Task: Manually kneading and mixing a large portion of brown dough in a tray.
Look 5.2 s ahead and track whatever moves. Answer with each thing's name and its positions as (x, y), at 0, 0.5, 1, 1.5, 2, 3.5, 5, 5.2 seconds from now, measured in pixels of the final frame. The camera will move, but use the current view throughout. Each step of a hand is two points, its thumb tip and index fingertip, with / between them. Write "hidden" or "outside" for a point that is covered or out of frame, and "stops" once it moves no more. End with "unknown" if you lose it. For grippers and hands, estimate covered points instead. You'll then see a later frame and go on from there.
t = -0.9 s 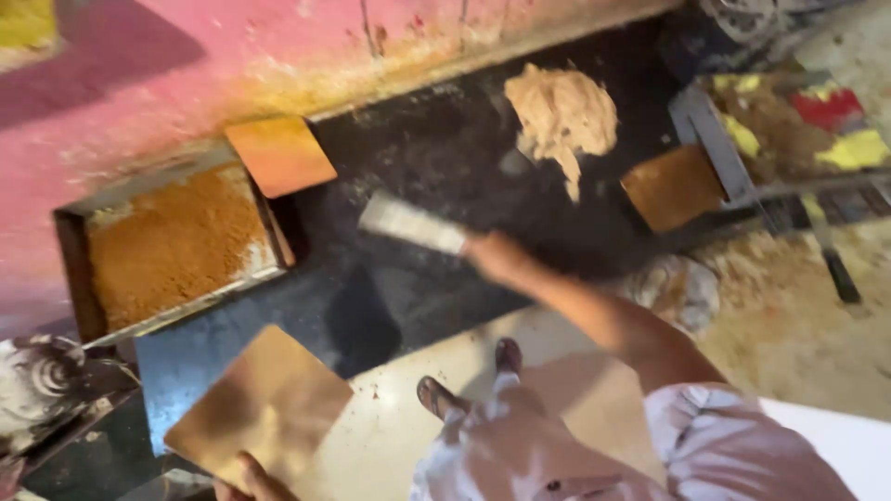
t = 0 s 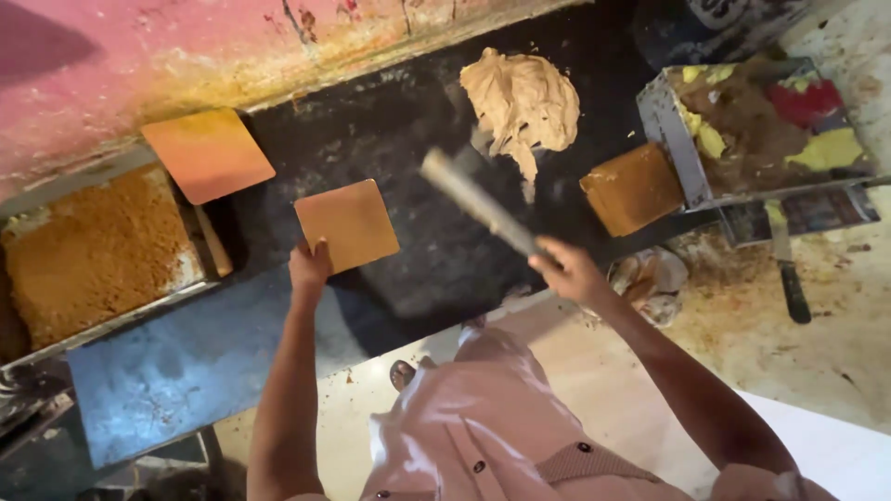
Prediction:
long metal palette knife: (504, 225) (440, 114) (463, 247) (396, 180) (518, 185) (506, 204) (516, 191) (527, 213)
mound of soft light-brown dough: (522, 106) (522, 106) (522, 106) (522, 106) (522, 106) (502, 140) (500, 131) (488, 137)
left hand: (321, 231)/(317, 229) (434, 260)/(439, 269) (379, 324)/(371, 333) (377, 293)/(380, 300) (457, 272)/(455, 248) (312, 314)/(285, 299) (309, 300)/(283, 285) (314, 304)/(290, 289)
right hand: (523, 268)/(517, 247) (434, 177)/(429, 177) (604, 165)/(599, 159) (761, 354)/(831, 359) (511, 206)/(509, 190) (515, 223)/(508, 223) (528, 215)/(520, 194) (529, 247)/(532, 222)

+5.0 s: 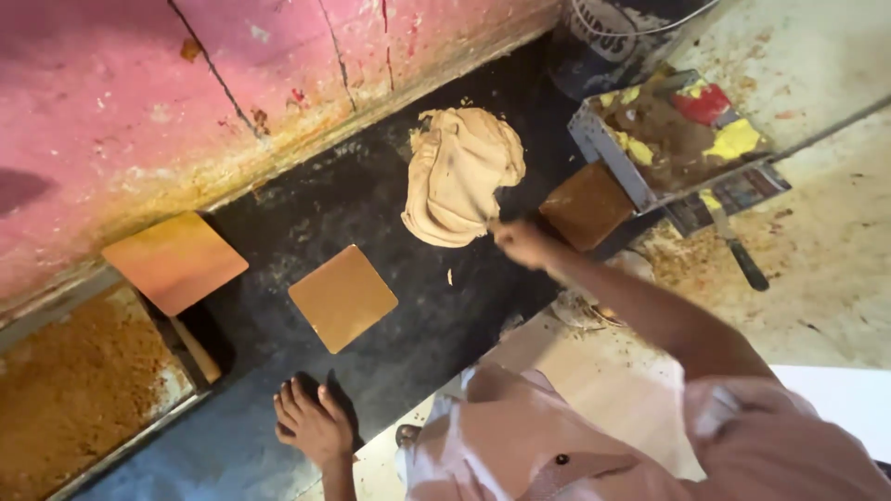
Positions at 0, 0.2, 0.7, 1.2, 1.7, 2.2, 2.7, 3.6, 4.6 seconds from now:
square gold cake board: (343, 299) (343, 299) (343, 299) (343, 299) (343, 299) (343, 299) (343, 299) (352, 308) (364, 306)
long metal palette knife: (490, 223) (509, 239) (484, 277) (500, 203) (511, 223) (519, 246) (505, 250) (505, 261) (510, 250)
mound of soft light-brown dough: (461, 173) (456, 179) (453, 176) (456, 158) (456, 140) (472, 156) (466, 167) (468, 176) (469, 167)
left hand: (321, 388)/(289, 381) (326, 390)/(296, 383) (324, 397)/(294, 388) (330, 387)/(300, 379) (342, 388)/(310, 384) (337, 387)/(305, 380) (333, 392)/(300, 385) (349, 335)/(315, 344) (415, 324)/(407, 301)
right hand: (508, 242)/(495, 225) (520, 271)/(516, 247) (498, 299)/(489, 283) (514, 238)/(505, 211) (515, 230)/(511, 220) (525, 256)/(514, 235) (515, 263)/(508, 247) (519, 280)/(511, 262) (518, 271)/(511, 250)

